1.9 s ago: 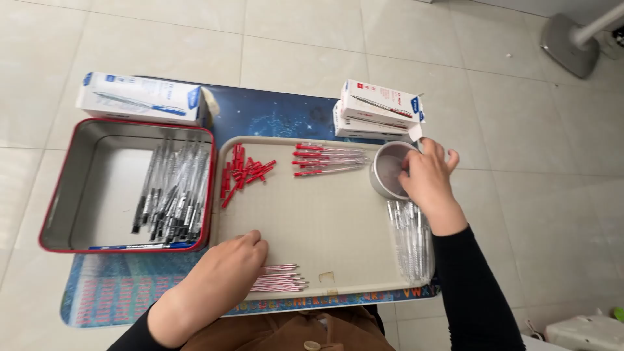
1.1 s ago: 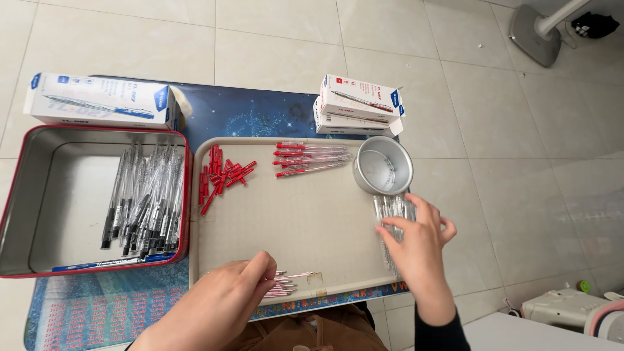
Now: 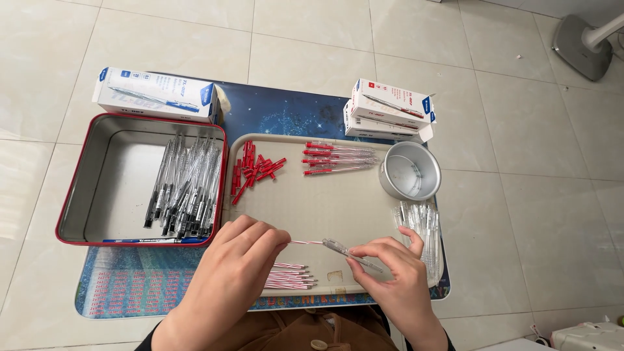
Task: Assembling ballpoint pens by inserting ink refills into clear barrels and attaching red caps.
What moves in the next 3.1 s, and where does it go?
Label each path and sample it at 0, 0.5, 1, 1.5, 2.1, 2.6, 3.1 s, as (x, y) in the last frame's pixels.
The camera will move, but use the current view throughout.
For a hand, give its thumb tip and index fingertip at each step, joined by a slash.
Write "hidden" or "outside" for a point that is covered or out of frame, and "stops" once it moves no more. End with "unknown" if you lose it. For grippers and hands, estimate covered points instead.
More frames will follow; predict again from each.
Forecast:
red pen cap: hidden hidden hidden (326, 230) (325, 245) stops
left hand: (282, 243)/(283, 245) (349, 303)/(366, 243) (256, 179)/(265, 180) (314, 233)/(310, 228) (311, 246)/(311, 240) (300, 239)/(309, 246) (316, 246)/(318, 241)
right hand: (349, 259)/(354, 259) (337, 262)/(346, 255) (355, 261)/(363, 255) (349, 261)/(352, 246) (347, 263)/(347, 247) stops

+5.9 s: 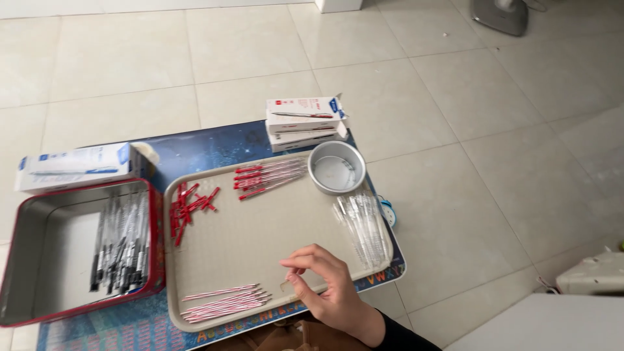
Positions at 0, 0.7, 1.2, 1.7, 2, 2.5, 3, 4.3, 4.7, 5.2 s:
red-striped ink refill: (220, 292) (220, 292) (220, 292) (229, 295) (233, 297) (237, 295) (216, 274) (216, 262) (261, 276) (264, 280)
left hand: (314, 14)/(310, 16) (193, 80)/(195, 81) unknown
right hand: (292, 277)/(280, 268) (276, 277)/(266, 267) (275, 270)/(267, 260) (307, 252)/(302, 243) (332, 239)/(328, 228) (356, 215)/(354, 207) (368, 172)/(354, 180) (358, 230)/(355, 221) (311, 272)/(304, 269) (304, 275)/(297, 269)

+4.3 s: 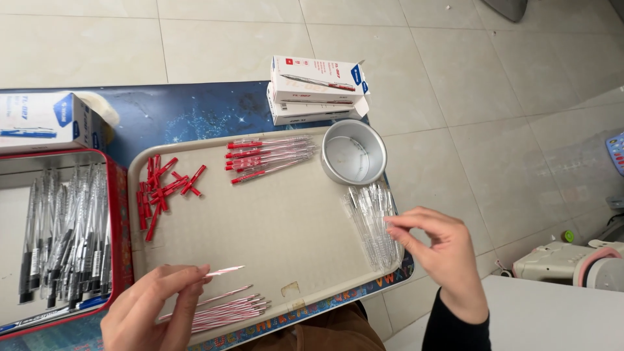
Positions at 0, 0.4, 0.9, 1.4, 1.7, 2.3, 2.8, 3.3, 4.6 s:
red-striped ink refill: (216, 272) (283, 298) (284, 301) (289, 301) (277, 302) (258, 314) (237, 296) (224, 298) hidden
small metal spring: hidden (331, 287) (322, 289) (307, 294) (298, 297) (282, 314) (262, 294) (247, 296) hidden
clear pen barrel: hidden hidden hidden hidden hidden (378, 267) (311, 282) stops
left hand: (199, 275)/(206, 279) (250, 310)/(267, 296) (258, 308)/(271, 296) (269, 316)/(278, 298) (259, 310)/(261, 302) (235, 315)/(241, 309) (190, 317)/(218, 292) (198, 312)/(217, 291) (202, 275)/(215, 262)
right hand: (389, 232)/(385, 222) (336, 285)/(328, 282) (329, 289)/(321, 283) (300, 306)/(297, 292) (367, 225)/(373, 223) (367, 244)/(367, 239) (314, 287)/(309, 282) (310, 287)/(300, 277) (315, 287)/(306, 284)

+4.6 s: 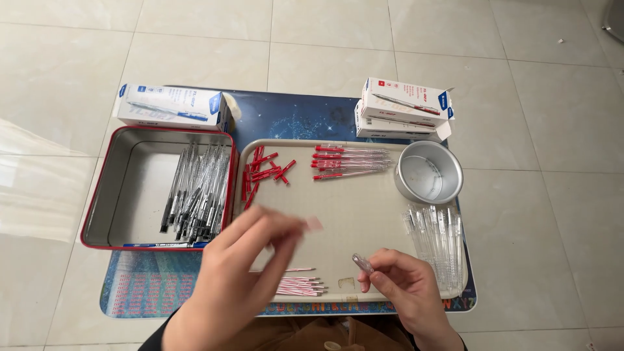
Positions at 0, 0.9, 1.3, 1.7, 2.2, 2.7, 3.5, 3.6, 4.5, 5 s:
clear pen barrel: (369, 269) (337, 275) (343, 268) (346, 266) (347, 261) hidden hidden hidden hidden hidden
red pen cap: (310, 225) (325, 267) (333, 256) (336, 256) (336, 250) hidden hidden hidden hidden hidden
left hand: (291, 229)/(303, 221) (305, 262)/(316, 261) (315, 261)/(315, 255) (318, 256)/(320, 259) (319, 259)/(324, 238) (325, 237)/(330, 241) (310, 160)/(324, 162) (293, 168)/(304, 171) (253, 206)/(262, 208) (263, 268)/(279, 269)
right hand: (371, 276)/(363, 273) (345, 280)/(338, 277) (349, 272)/(343, 271) (350, 268)/(342, 265) (351, 263)/(344, 263) (364, 261)/(362, 239) (465, 248)/(472, 228) (467, 238)/(469, 222) (433, 181)/(439, 186) (439, 180)/(442, 182)

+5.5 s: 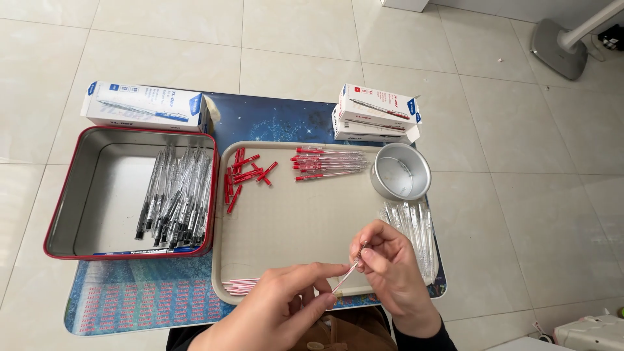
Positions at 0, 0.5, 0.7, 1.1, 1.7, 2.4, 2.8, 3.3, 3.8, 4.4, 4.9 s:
red-striped ink refill: (343, 279) (348, 279) (346, 277) (336, 265) (317, 255) (315, 244) (338, 243) (364, 242) (356, 230) (314, 246) (273, 255)
small metal spring: (362, 248) (365, 247) (362, 249) (345, 253) (328, 246) hidden hidden hidden hidden hidden (300, 252)
clear pen barrel: hidden hidden hidden hidden (370, 243) (346, 251) (379, 254) (369, 248) (361, 242) (354, 250) (350, 249)
red pen cap: (233, 201) (233, 201) (233, 201) (233, 201) (233, 201) (233, 201) (233, 201) (246, 196) (245, 199) stops
left hand: (335, 299)/(350, 277) (337, 300)/(355, 273) (339, 297)/(353, 266) (327, 283)/(335, 237) (307, 267)/(319, 253) (294, 252)/(307, 236) (279, 245)/(282, 224) (234, 214)/(243, 218) (259, 222)/(265, 211) (294, 248)/(294, 251) (244, 265)/(246, 262)
right hand: (360, 250)/(366, 247) (363, 250)/(369, 249) (361, 252)/(367, 248) (350, 261)/(355, 250) (363, 243)/(367, 241) (347, 257)/(346, 252) (372, 260)/(366, 255) (366, 254)/(366, 252) (362, 246)/(357, 242) (346, 256)/(344, 247) (355, 256)/(348, 249)

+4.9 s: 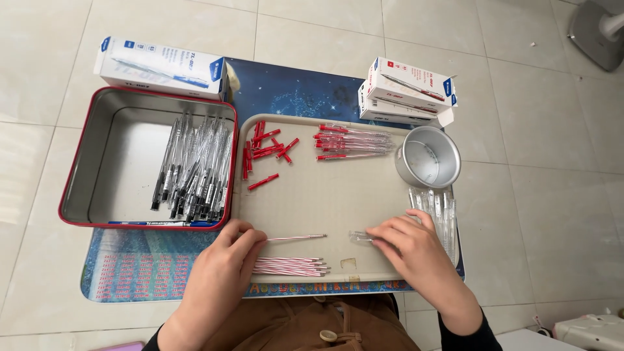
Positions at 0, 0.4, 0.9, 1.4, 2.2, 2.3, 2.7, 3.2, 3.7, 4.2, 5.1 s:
red-striped ink refill: (291, 238) (293, 241) (293, 239) (291, 238) (291, 238) (297, 239) (307, 241) (311, 245) hidden hidden hidden
small metal spring: (317, 236) (319, 241) (319, 238) (318, 236) (317, 235) (324, 236) (339, 244) hidden hidden hidden hidden
clear pen barrel: hidden hidden hidden hidden (429, 222) (418, 234) (375, 245) (367, 248) (375, 261) (359, 240) (346, 254)
clear pen barrel: hidden hidden hidden (422, 225) (410, 214) stops
red pen cap: (263, 181) (263, 181) (263, 181) (263, 181) (263, 181) (263, 181) (263, 181) (263, 181) (263, 181) (279, 194) (316, 239)
left hand: (259, 246)/(261, 242) (256, 247)/(262, 245) (259, 248)/(262, 242) (258, 245)/(260, 240) (257, 246)/(260, 240) (255, 246)/(261, 243) (255, 244)/(269, 243) (253, 265)/(274, 244) (326, 254)/(327, 225) (257, 205)/(267, 215) (304, 235)/(304, 238)
right hand: (374, 244)/(367, 236) (370, 241)/(363, 230) (380, 240)/(378, 222) (416, 218)/(419, 222) (425, 221)/(428, 225) (413, 230)/(419, 235) (377, 239)/(382, 248) (375, 243)/(379, 252) (376, 264)/(366, 261) (367, 244)/(351, 239) (351, 259)/(335, 252)

